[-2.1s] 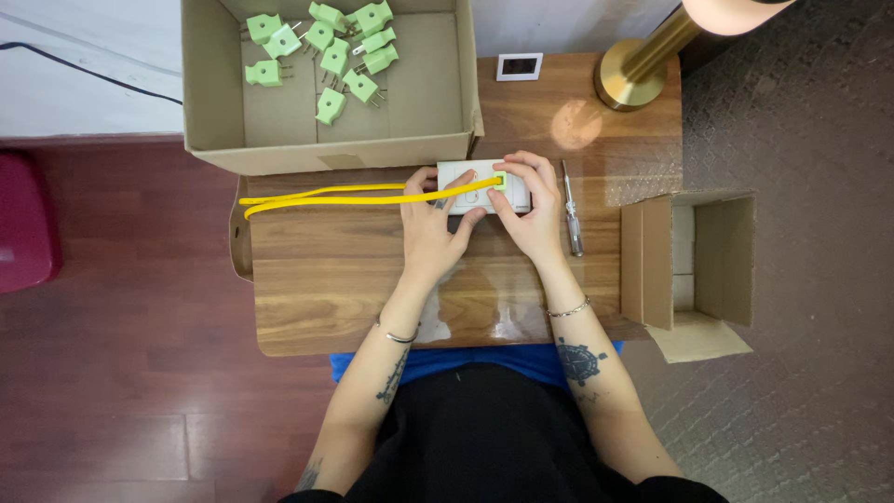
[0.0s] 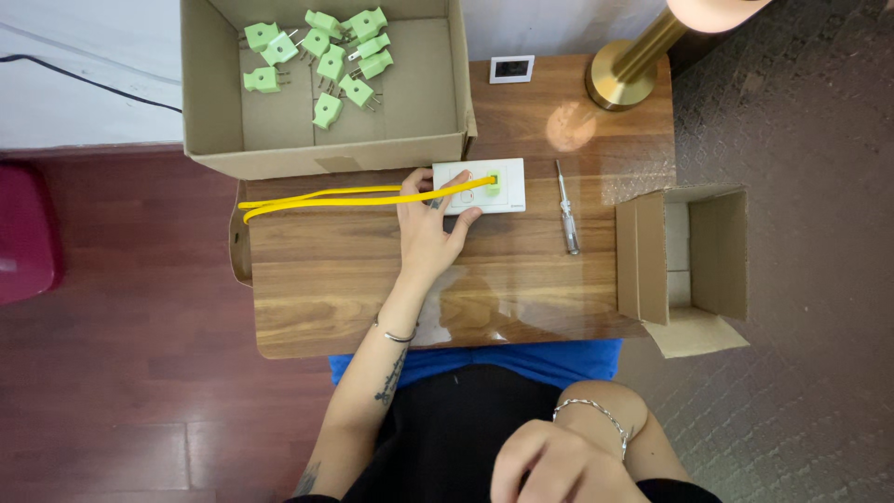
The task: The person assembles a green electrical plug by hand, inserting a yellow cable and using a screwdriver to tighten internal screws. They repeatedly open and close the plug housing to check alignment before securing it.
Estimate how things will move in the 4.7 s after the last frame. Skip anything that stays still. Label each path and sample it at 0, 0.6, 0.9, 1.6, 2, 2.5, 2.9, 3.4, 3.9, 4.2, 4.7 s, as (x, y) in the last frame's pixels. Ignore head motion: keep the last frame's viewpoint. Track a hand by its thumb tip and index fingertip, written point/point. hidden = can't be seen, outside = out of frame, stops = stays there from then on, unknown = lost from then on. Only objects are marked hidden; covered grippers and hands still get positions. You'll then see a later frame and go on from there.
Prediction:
right hand: outside outside/(570, 495) outside (561, 501)/(533, 501) (493, 217)/(487, 220) (493, 194)/(501, 168) (489, 195)/(497, 166) stops

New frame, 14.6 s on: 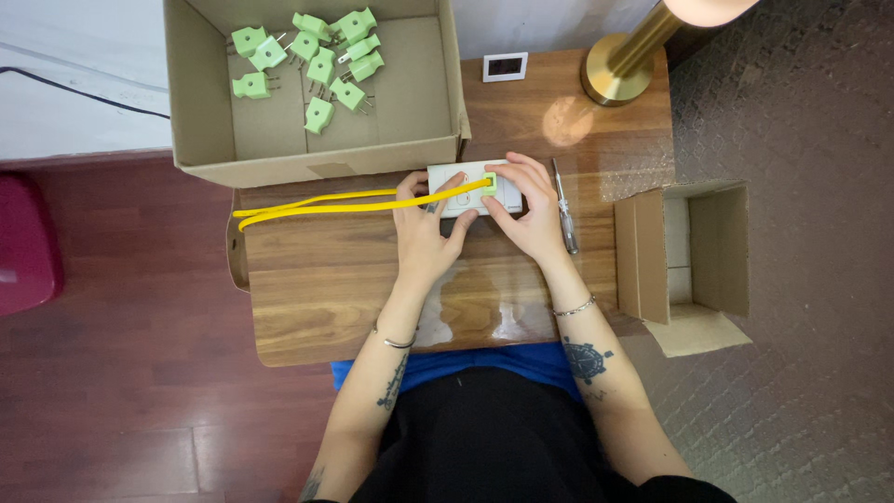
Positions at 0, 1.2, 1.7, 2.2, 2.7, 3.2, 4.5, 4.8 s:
left hand: (476, 212)/(462, 174) (476, 210)/(463, 174) (477, 212)/(471, 175) (456, 190)/(444, 168) (462, 194)/(448, 174) (463, 194)/(448, 171) (486, 214)/(461, 169) (485, 214)/(461, 170)

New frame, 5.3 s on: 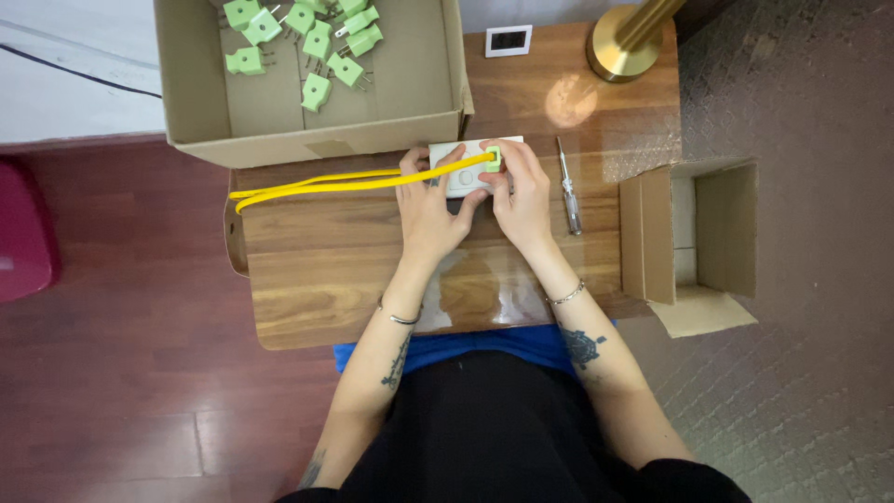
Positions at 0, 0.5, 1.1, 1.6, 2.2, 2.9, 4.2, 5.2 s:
green plug with yellow cable: (493, 159) (495, 188) (488, 233) stops
clear-handled screwdriver: (567, 189) (567, 189) (567, 189) (567, 189) (567, 189) (567, 189) (569, 188) (553, 215)
left hand: (488, 194)/(463, 148) (484, 216)/(483, 198) (482, 249)/(486, 240) (481, 241)/(481, 227) stops
right hand: (481, 171)/(483, 149) (486, 198)/(488, 170) (487, 243)/(485, 222) (486, 252)/(490, 226) outside outside/(669, 498) (565, 208)/(584, 204) (539, 212)/(553, 208)

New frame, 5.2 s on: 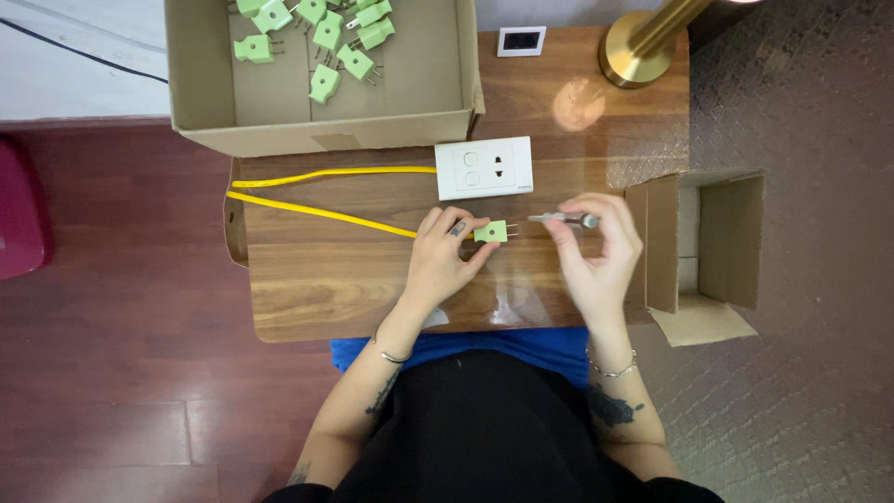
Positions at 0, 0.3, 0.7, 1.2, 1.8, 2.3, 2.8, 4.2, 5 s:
clear-handled screwdriver: (562, 218) (522, 222) (520, 219) (517, 216) (509, 221) (512, 236) (504, 232) (502, 243) (505, 243)
right hand: (547, 214)/(561, 210) (503, 220)/(515, 211) (498, 214)/(518, 209) (494, 210)/(516, 209) (488, 218)/(503, 214) (508, 235)/(493, 228) (492, 237)/(497, 224) (477, 256)/(491, 238) (479, 255)/(497, 232)

